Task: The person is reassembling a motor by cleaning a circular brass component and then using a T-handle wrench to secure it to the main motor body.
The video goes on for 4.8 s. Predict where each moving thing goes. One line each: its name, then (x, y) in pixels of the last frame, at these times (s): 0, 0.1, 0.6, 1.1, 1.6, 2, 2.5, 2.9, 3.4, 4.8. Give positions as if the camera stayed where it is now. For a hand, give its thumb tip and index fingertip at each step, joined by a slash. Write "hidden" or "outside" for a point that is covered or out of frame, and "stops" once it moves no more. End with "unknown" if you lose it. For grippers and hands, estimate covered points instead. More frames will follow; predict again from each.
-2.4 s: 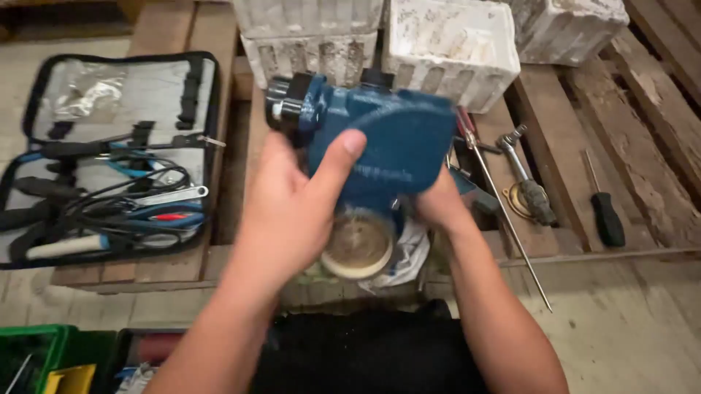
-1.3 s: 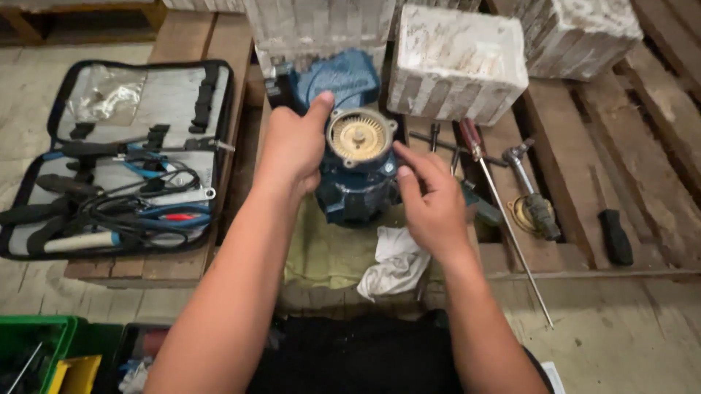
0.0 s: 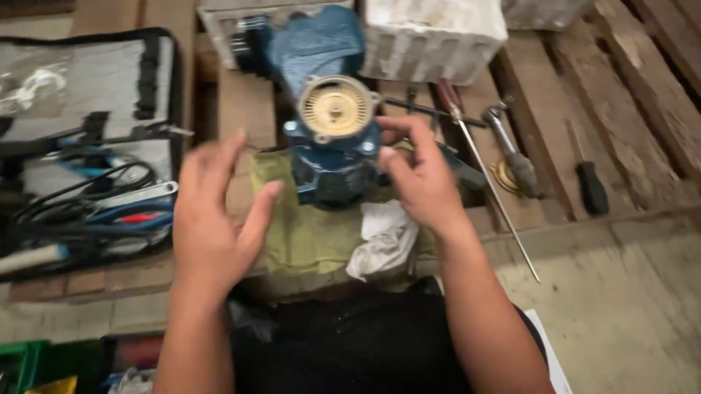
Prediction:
round brass cover: (509, 174) (509, 174) (509, 174) (509, 174) (509, 174) (517, 170) (526, 179) (534, 188) (557, 182) (347, 232)
ratchet wrench: (512, 151) (512, 151) (512, 151) (512, 151) (507, 119) (484, 137) stops
left hand: (273, 185)/(244, 135) (331, 175)/(267, 85) (349, 161)/(295, 92) (345, 169)/(297, 100) (345, 169)/(297, 100) (344, 167)/(297, 101) (345, 176)/(292, 102) (344, 178)/(290, 103) (302, 166)/(252, 128) (336, 237)/(339, 181)
right hand: (386, 153)/(380, 124) (384, 154)/(379, 124) (511, 159)/(504, 142) (510, 189)/(532, 151) (517, 147)/(523, 131) (506, 167)/(523, 144) (505, 185)/(537, 163) (522, 194)/(541, 179) (540, 203)/(551, 157) (419, 223)/(398, 228)

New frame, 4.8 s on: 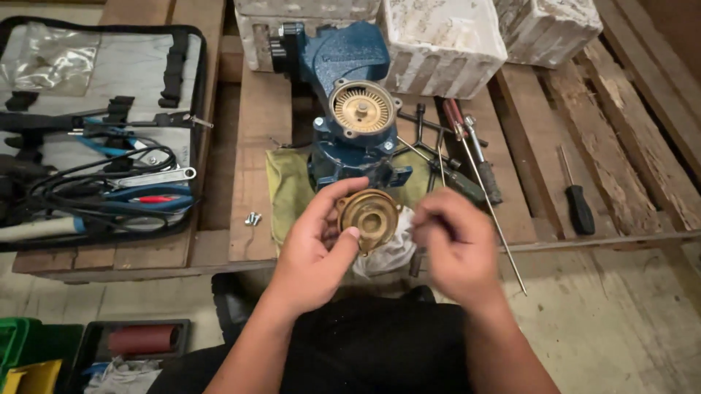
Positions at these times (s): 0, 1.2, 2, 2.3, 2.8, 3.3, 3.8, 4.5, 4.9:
round brass cover: (368, 220) (341, 223) (326, 229) (329, 227) (318, 223) (323, 216) (334, 215) (325, 217) (323, 220)
blue sandpaper strip: hidden (415, 226) (340, 206) (334, 233) (330, 222) (332, 234) (336, 246) (326, 241) (333, 237)
left hand: (353, 227)/(361, 175) (319, 229)/(324, 192) (301, 203)/(344, 167) (304, 207)/(349, 172) (288, 199)/(333, 159) (296, 196)/(343, 158) (306, 192)/(345, 156) (293, 191)/(332, 155) (305, 197)/(344, 161)
right hand: (429, 221)/(412, 223) (427, 230)/(415, 214) (347, 261)/(329, 234) (345, 280)/(332, 243) (318, 320)/(329, 234) (317, 310)/(333, 226) (327, 290)/(339, 213) (308, 322)/(319, 238) (315, 307)/(332, 219)

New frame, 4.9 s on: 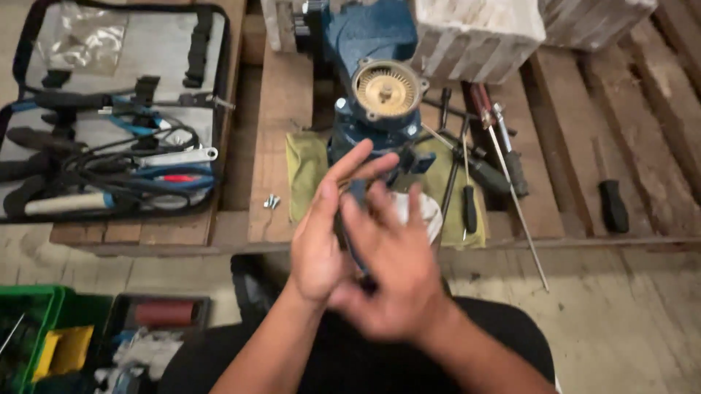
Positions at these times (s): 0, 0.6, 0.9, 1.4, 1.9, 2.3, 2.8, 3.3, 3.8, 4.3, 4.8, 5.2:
round brass cover: (345, 207) (342, 211) (354, 219) (338, 210) (338, 209) (334, 205) (351, 216) (359, 219) (359, 221) (337, 207) (347, 213) (340, 208)
blue sandpaper strip: (354, 224) (356, 235) (372, 220) (340, 216) (363, 198) (356, 206) (370, 189) (364, 203) (374, 192) (354, 211) (358, 202) (343, 226)
left hand: (327, 182)/(368, 148) (308, 178)/(354, 135) (322, 182)/(379, 146) (298, 175)/(355, 140) (298, 182)/(346, 135) (295, 179)/(339, 135) (324, 186)/(365, 144) (334, 187)/(374, 151) (333, 184)/(377, 151) (303, 175)/(345, 139) (313, 180)/(359, 144) (305, 173)/(357, 141)
right hand: (333, 294)/(353, 206) (354, 275)/(349, 253) (374, 274)/(368, 259) (347, 275)/(336, 245) (359, 267)/(351, 229) (357, 259)/(344, 225) (378, 240)/(362, 210) (382, 233)/(368, 203) (387, 237)/(373, 210) (366, 264)/(353, 233) (374, 253)/(360, 222) (356, 261)/(341, 234)

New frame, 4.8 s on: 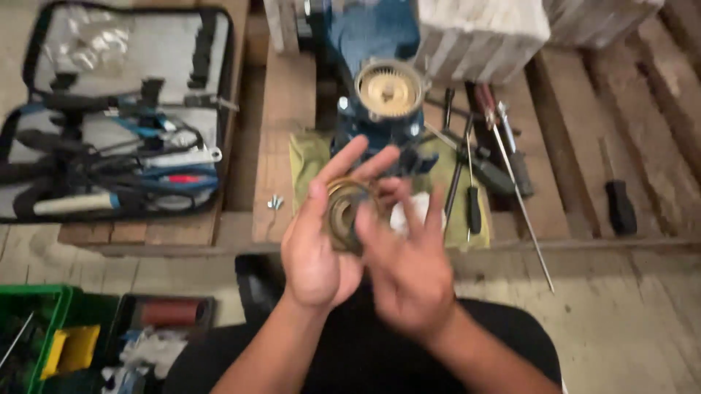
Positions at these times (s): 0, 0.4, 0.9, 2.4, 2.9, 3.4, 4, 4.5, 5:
round brass cover: (349, 214) (343, 209) (363, 213) (353, 218) (344, 211) (355, 211) (367, 215) (374, 227) (368, 218)
blue sandpaper strip: (360, 204) (346, 228) (345, 213) hidden hidden hidden hidden (391, 194) (357, 197)
left hand: (316, 181)/(362, 145) (308, 175)/(360, 143) (331, 181)/(383, 151) (323, 179)/(371, 148) (313, 176)/(360, 144) (322, 179)/(373, 149) (341, 184)/(389, 154) (350, 192)/(397, 158) (339, 186)/(389, 158)
right hand: (377, 254)/(362, 223) (359, 263)/(343, 236) (362, 252)/(342, 223) (385, 233)/(370, 211) (373, 221)/(364, 200) (370, 249)/(351, 224) (359, 264)/(352, 252) (405, 205)/(405, 200) (368, 246)/(355, 226)

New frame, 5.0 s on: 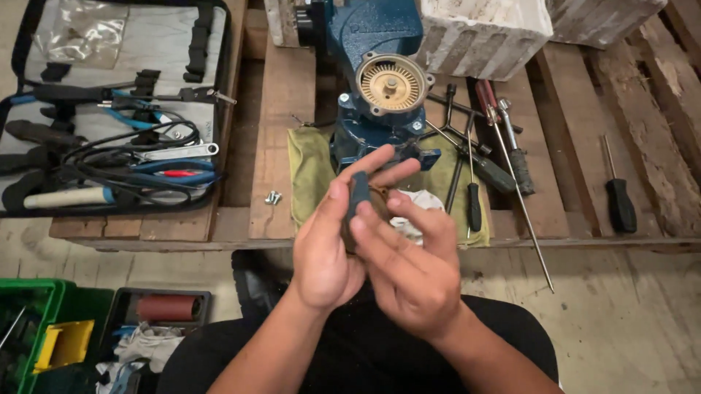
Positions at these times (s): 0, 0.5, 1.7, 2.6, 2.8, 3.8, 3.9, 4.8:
round brass cover: (369, 214) (369, 210) (342, 207) (358, 224) (369, 207) (328, 202) (332, 203) (406, 204)
blue sandpaper strip: (358, 194) (356, 192) (335, 220) (359, 185) (359, 193) (457, 192) (458, 201) hidden
left hand: (339, 181)/(391, 153) (342, 179)/(395, 152) (305, 167)/(365, 145) (337, 176)/(386, 154) (340, 179)/(386, 154) (294, 169)/(347, 160) (298, 173)/(346, 162) (388, 232)/(397, 178)
right hand: (368, 243)/(356, 224) (372, 233)/(354, 216) (365, 259)/(342, 239) (382, 222)/(365, 203) (376, 240)/(357, 218) (452, 194)/(459, 187) (459, 187)/(463, 180) (444, 216)/(429, 215)

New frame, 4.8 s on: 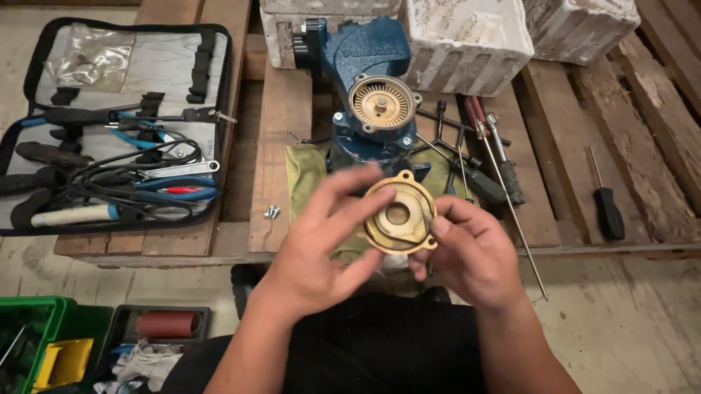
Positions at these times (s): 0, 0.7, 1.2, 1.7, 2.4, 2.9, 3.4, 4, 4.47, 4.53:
round brass cover: (399, 214) (382, 188) (418, 95) (379, 96) (379, 97) (380, 96) (379, 98) (379, 97) stops
left hand: (382, 241)/(389, 190) (354, 203)/(382, 223) (354, 206)/(360, 155) (325, 181)/(321, 144) (320, 178)/(315, 144) (343, 184)/(338, 154) (355, 185)/(351, 151) (351, 155)/(333, 111) (382, 113)/(384, 62) (383, 116)/(385, 63)
right hand: (435, 225)/(421, 225) (367, 242)/(417, 150) (411, 139)/(418, 54) (377, 133)/(376, 61) (366, 134)/(381, 81) (367, 135)/(378, 76) (366, 129)/(387, 92) (400, 113)/(383, 59) (417, 83)/(395, 66) (417, 84)/(395, 67)

